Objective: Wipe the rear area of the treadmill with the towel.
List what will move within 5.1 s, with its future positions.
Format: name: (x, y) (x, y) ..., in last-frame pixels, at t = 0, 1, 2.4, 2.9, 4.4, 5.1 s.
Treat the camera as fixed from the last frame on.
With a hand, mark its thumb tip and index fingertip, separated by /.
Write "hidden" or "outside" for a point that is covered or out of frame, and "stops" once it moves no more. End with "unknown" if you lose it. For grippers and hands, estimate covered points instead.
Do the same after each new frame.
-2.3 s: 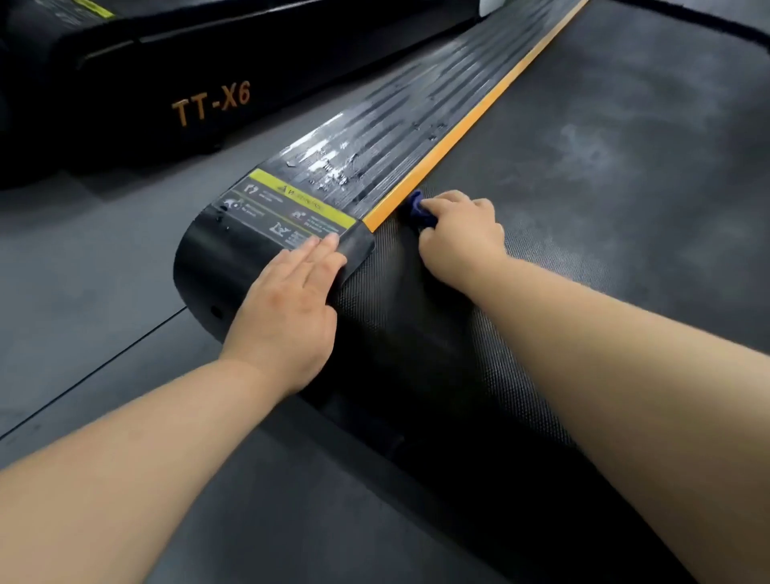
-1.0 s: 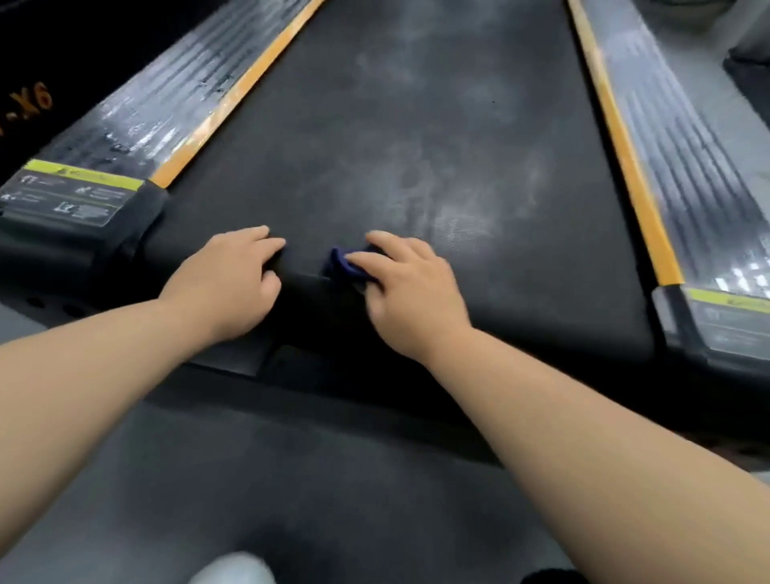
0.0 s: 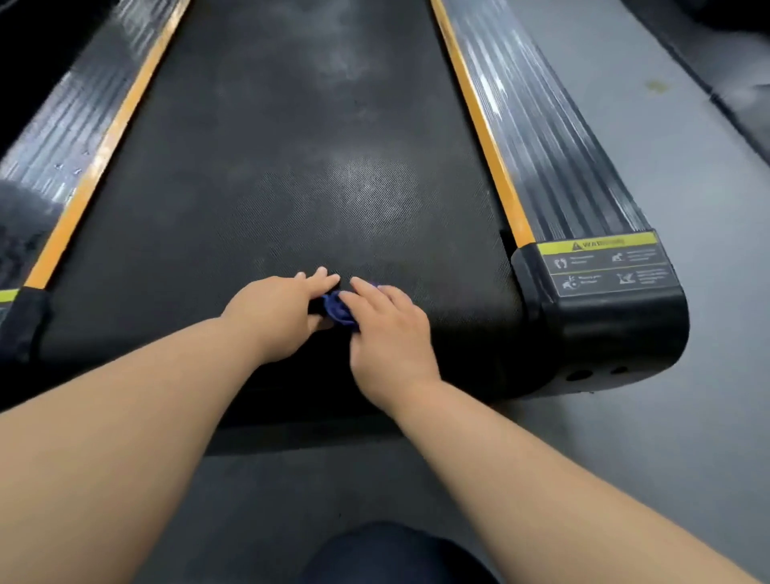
dark blue towel: (342, 307) (477, 286) (436, 353) (464, 359) (445, 384) (434, 378)
left hand: (331, 312)/(337, 267) (399, 315)/(422, 269) (398, 315)/(424, 272) (397, 312)/(429, 276) stops
right hand: (365, 326)/(350, 302) (480, 315)/(490, 284) (438, 359)/(455, 352) (462, 368)/(480, 366) (444, 377)/(454, 364) (444, 358)/(438, 354)

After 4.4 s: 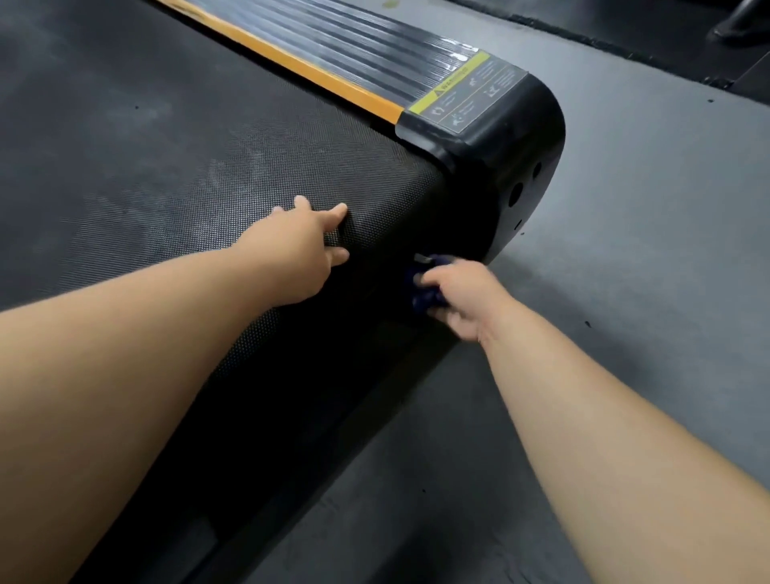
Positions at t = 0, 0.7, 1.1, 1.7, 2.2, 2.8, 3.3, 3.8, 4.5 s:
dark blue towel: (425, 287) (413, 289) (423, 299) (412, 269) (444, 185) (372, 223) (337, 254) (346, 228) (324, 257)
left hand: (339, 247)/(341, 194) (337, 246)/(341, 195) (338, 244)/(340, 198) (296, 264)/(327, 221) (301, 266)/(318, 220) (297, 268)/(306, 225) (305, 296)/(317, 211) (334, 252)/(350, 200) (339, 286)/(341, 269)
right hand: (420, 282)/(419, 263) (408, 266)/(400, 266) (411, 288)/(415, 279) (400, 275)/(406, 259) (424, 211)/(435, 181) (357, 259)/(362, 228) (353, 286)/(341, 248) (455, 194)/(431, 201) (354, 189)/(341, 181)

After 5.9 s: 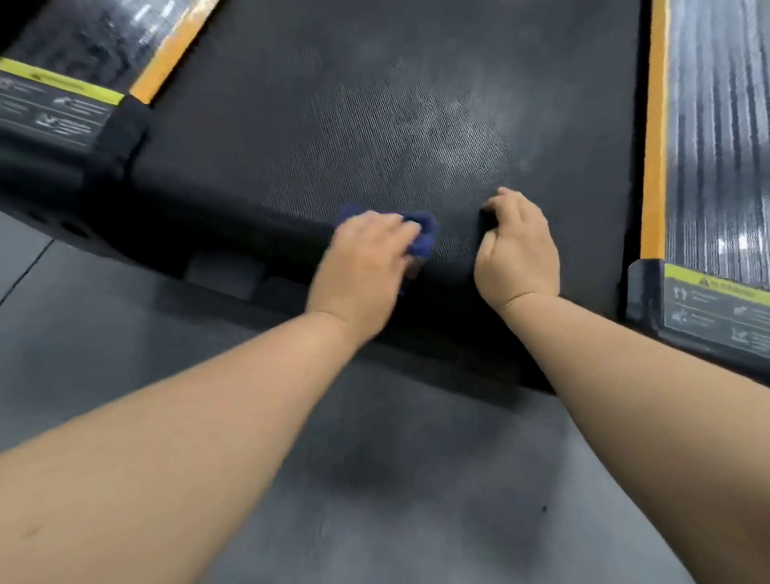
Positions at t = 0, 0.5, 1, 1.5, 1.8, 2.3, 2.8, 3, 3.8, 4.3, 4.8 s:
dark blue towel: (407, 231) (345, 202) (342, 261) (346, 282) (348, 281) (313, 272) (320, 276) (409, 303) (258, 267) (209, 248) (278, 253)
left hand: (403, 255)/(408, 229) (354, 220)/(347, 193) (355, 266)/(324, 252) (330, 287)/(310, 266) (352, 274)/(356, 277) (317, 266)/(300, 257) (319, 273)/(328, 265) (406, 297)/(403, 285) (274, 259)/(260, 266) (221, 264)/(185, 242) (296, 261)/(287, 249)
right hand: (495, 232)/(484, 211) (496, 228)/(483, 209) (492, 224)/(483, 208) (491, 225)/(485, 207) (489, 224)/(484, 205) (476, 230)/(479, 216) (471, 232)/(480, 216) (473, 231)/(480, 215) (439, 226)/(438, 203) (339, 207)/(335, 187) (341, 210)/(337, 188)

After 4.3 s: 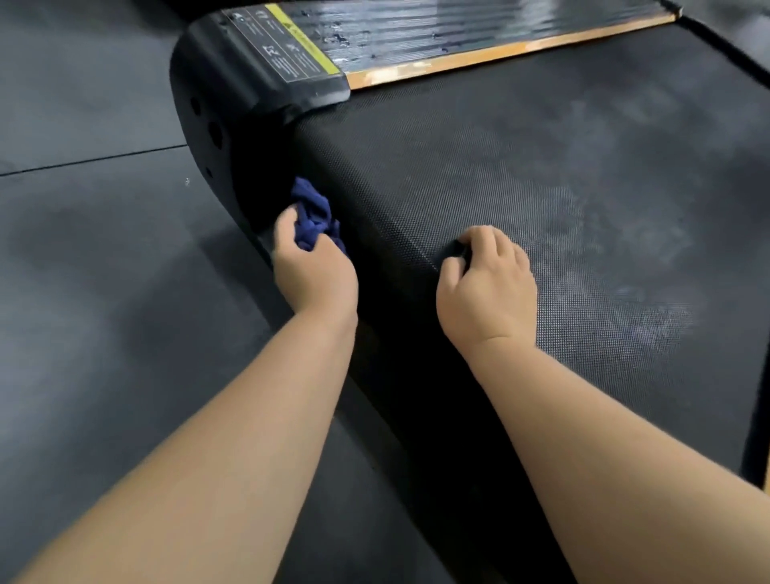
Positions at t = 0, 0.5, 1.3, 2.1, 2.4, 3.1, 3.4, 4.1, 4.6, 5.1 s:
dark blue towel: (314, 217) (370, 262) (337, 194) (394, 291) (328, 215) (393, 284) (352, 202) (351, 251) (326, 239) (302, 223)
left hand: (312, 237)/(298, 199) (381, 279)/(379, 263) (331, 194)/(328, 174) (412, 307)/(418, 273) (339, 215)/(326, 194) (407, 299)/(414, 264) (366, 222)/(374, 191) (355, 259)/(349, 238) (330, 243)/(333, 235) (315, 235)/(325, 223)

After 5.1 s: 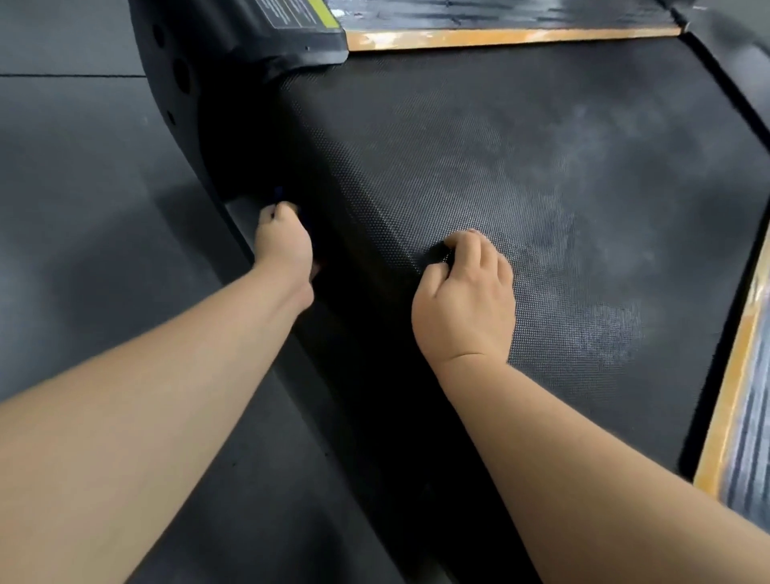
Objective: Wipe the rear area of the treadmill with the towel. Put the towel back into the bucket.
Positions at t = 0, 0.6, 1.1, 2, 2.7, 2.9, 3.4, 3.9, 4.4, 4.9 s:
dark blue towel: (278, 197) (289, 163) (312, 134) (340, 86) (340, 138) (327, 121) (255, 145) (253, 147) (279, 143) (322, 137)
left hand: (291, 214)/(303, 201) (292, 170)/(287, 144) (309, 157)/(311, 118) (358, 118)/(361, 120) (345, 155)/(361, 154) (352, 100)/(336, 112) (249, 152)/(265, 151) (252, 146)/(274, 165) (250, 142)/(269, 150) (312, 117)/(344, 109)
right hand: (443, 261)/(447, 239) (443, 266)/(447, 241) (443, 263)/(448, 246) (436, 144)/(415, 134) (427, 141)/(406, 142) (414, 142)/(402, 146) (397, 148)/(394, 151) (377, 141)/(376, 151) (382, 135)/(381, 148) (418, 160)/(405, 140)

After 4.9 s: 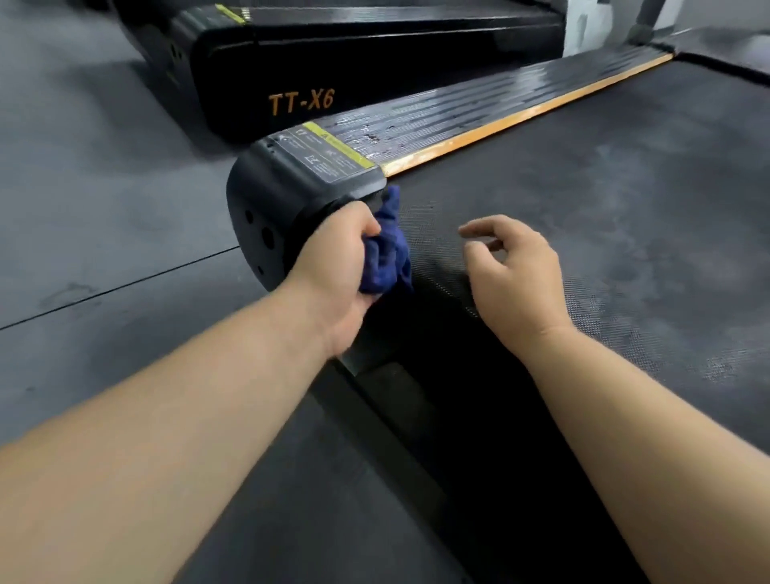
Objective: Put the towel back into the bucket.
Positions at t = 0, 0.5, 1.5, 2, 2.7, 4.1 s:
dark blue towel: (385, 247) (560, 189) (530, 243) (516, 268) hidden hidden
left hand: (374, 235)/(399, 220) (530, 174)/(536, 162) (527, 200)/(547, 187) (468, 264)/(473, 225) unknown
right hand: (471, 240)/(454, 227) (585, 191)/(578, 178) (571, 240)/(554, 180) (578, 254)/(603, 219) unknown

